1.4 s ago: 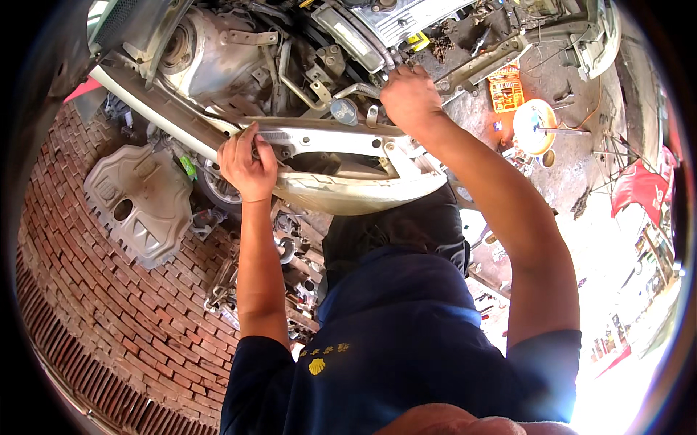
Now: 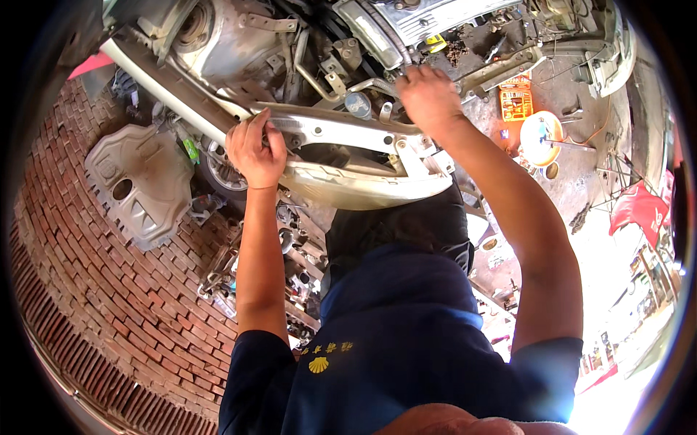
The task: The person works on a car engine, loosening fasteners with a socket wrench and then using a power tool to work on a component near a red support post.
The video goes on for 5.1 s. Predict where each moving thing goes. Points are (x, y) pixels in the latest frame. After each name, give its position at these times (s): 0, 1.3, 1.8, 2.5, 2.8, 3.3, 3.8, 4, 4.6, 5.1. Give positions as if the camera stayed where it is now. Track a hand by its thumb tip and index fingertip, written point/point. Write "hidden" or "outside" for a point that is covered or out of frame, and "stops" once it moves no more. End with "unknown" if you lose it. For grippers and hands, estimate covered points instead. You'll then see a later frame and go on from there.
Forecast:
right hand: (410, 91)/(412, 87) (422, 79)/(423, 75) (420, 81)/(423, 80) (424, 86)/(428, 84) (413, 83)/(428, 84) (409, 85)/(416, 83) (416, 74)/(426, 75) (420, 76)/(425, 76) (408, 17)/(428, 33) (384, 31)/(413, 36)

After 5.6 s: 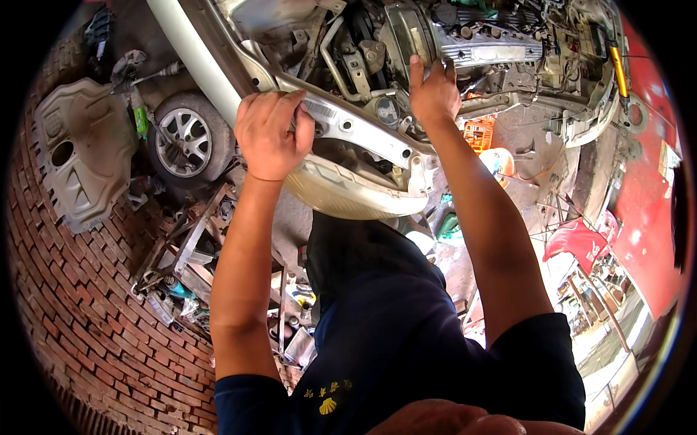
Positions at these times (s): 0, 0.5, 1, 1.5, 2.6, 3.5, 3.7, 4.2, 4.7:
left hand: (300, 106)/(303, 94) (300, 107)/(305, 92) (304, 106)/(305, 91) (301, 105)/(303, 93) (302, 93)/(297, 85) (297, 87)/(288, 77) (298, 87)/(290, 74) (389, 110)/(391, 85) (470, 221)/(476, 213)
right hand: (414, 57)/(437, 62) (424, 55)/(429, 61) (417, 56)/(418, 69) (416, 56)/(418, 68) (473, 211)/(469, 211) (435, 251)/(434, 248) (434, 260)/(432, 259) (404, 295)/(401, 294) (388, 299)/(381, 297)

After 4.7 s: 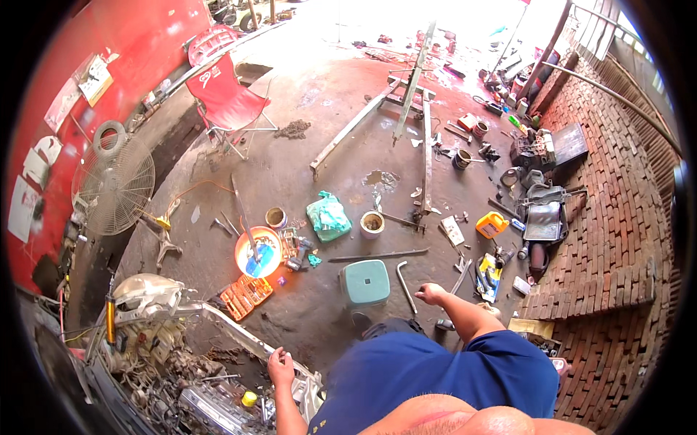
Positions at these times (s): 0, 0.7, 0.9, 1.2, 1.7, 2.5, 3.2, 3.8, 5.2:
blue and black cordless impact wrench: (296, 256) (296, 256) (296, 256) (296, 256) (296, 256) (296, 256) (313, 259) (262, 176) (129, 200)
left hand: (288, 354)/(281, 348) (267, 351)/(267, 355) (245, 333)/(247, 334) (242, 342)/(244, 343) (258, 352)/(262, 357) (302, 386)/(307, 389) (310, 381)/(317, 385) (275, 344)/(281, 349) (112, 211)/(116, 213)
right hand: (413, 297)/(419, 296) (378, 264)/(385, 267) (346, 248)/(353, 250) (314, 240)/(322, 242) (315, 217)/(321, 220) (297, 257)/(303, 260) (309, 252)/(319, 254) (251, 170)/(254, 170) (128, 197)/(127, 202)

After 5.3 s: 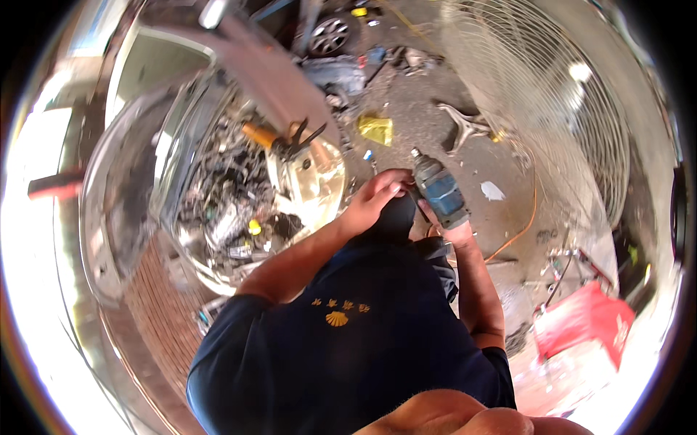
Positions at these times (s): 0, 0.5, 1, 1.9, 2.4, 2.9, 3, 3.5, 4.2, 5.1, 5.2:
blue and black cordless impact wrench: (439, 191) (376, 98) (341, 6) outside outside outside outside outside stops
left hand: (395, 185)/(409, 177) (342, 122)/(353, 121) (315, 26)/(323, 28) outside outside outside outside outside stops
right hand: (422, 208)/(422, 195) (368, 108)/(363, 99) (336, 9)/(333, 2) outside outside outside outside outside outside outside outside

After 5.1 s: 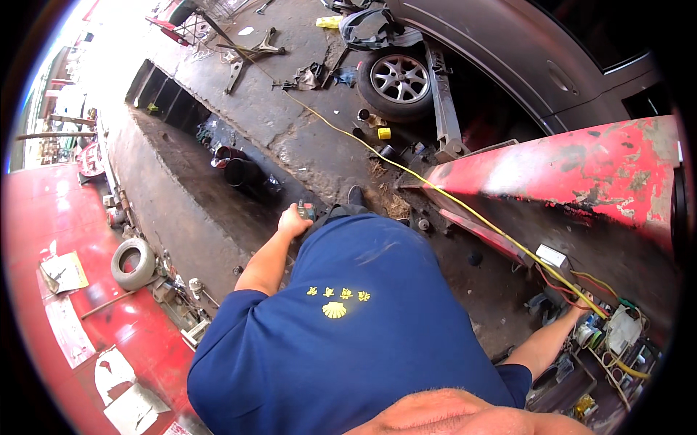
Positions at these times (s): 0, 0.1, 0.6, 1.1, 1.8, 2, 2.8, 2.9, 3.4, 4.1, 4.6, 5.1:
blue and black cordless impact wrench: (306, 212) (308, 210) (313, 209) (309, 213) (312, 210) (310, 206) (402, 126) (420, 139) (428, 152) (506, 315) (566, 349) (601, 343)
left hand: (311, 222)/(297, 211) (312, 220)/(299, 209) (318, 219)/(302, 208) (314, 222)/(299, 212) (316, 220)/(300, 209) (314, 216)/(298, 204) (361, 136)/(361, 98) (358, 140)/(367, 97) (367, 133)/(397, 92) (483, 332)/(521, 266) (553, 356)/(580, 335) (606, 347)/(624, 328)
right hand: (589, 288)/(586, 289) (590, 287)/(587, 289) (589, 288)/(586, 290) (590, 285)/(589, 288) (591, 284)/(588, 288) (591, 284)/(588, 288) (591, 283)/(587, 289) (591, 279)/(587, 287) (590, 275)/(585, 282) (589, 276)/(585, 282) (583, 278)/(583, 281) (573, 301)/(583, 283)

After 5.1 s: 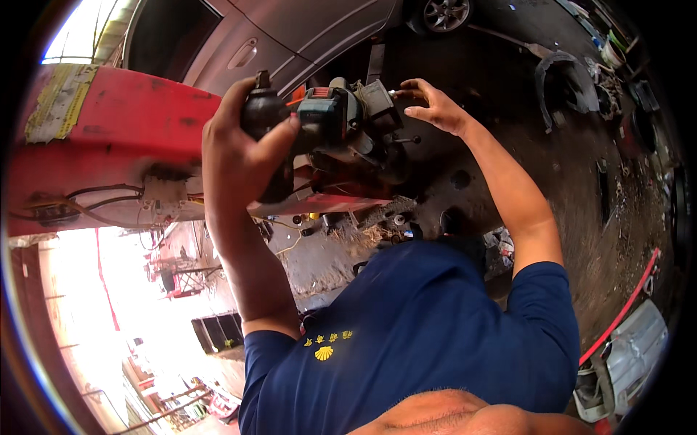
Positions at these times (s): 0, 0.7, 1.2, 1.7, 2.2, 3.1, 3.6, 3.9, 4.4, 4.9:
blue and black cordless impact wrench: (294, 128) (303, 102) (301, 99) (301, 103) (299, 102) (306, 98) (310, 94) (310, 94) (309, 90) (299, 101)
left hand: (290, 120)/(263, 88) (299, 60)/(280, 37) (299, 54)/(276, 39) (300, 54)/(283, 44) (297, 54)/(280, 44) (317, 48)/(300, 41) (318, 45)/(305, 41) (320, 46)/(305, 41) (313, 51)/(294, 45) (299, 58)/(287, 45)
right hand: (407, 113)/(403, 86) (413, 110)/(399, 87) (417, 110)/(399, 88) (418, 108)/(399, 89) (419, 106)/(400, 88) (420, 95)/(406, 79) (423, 93)/(408, 77) (423, 93)/(408, 78) (423, 98)/(405, 83) (421, 106)/(403, 90)

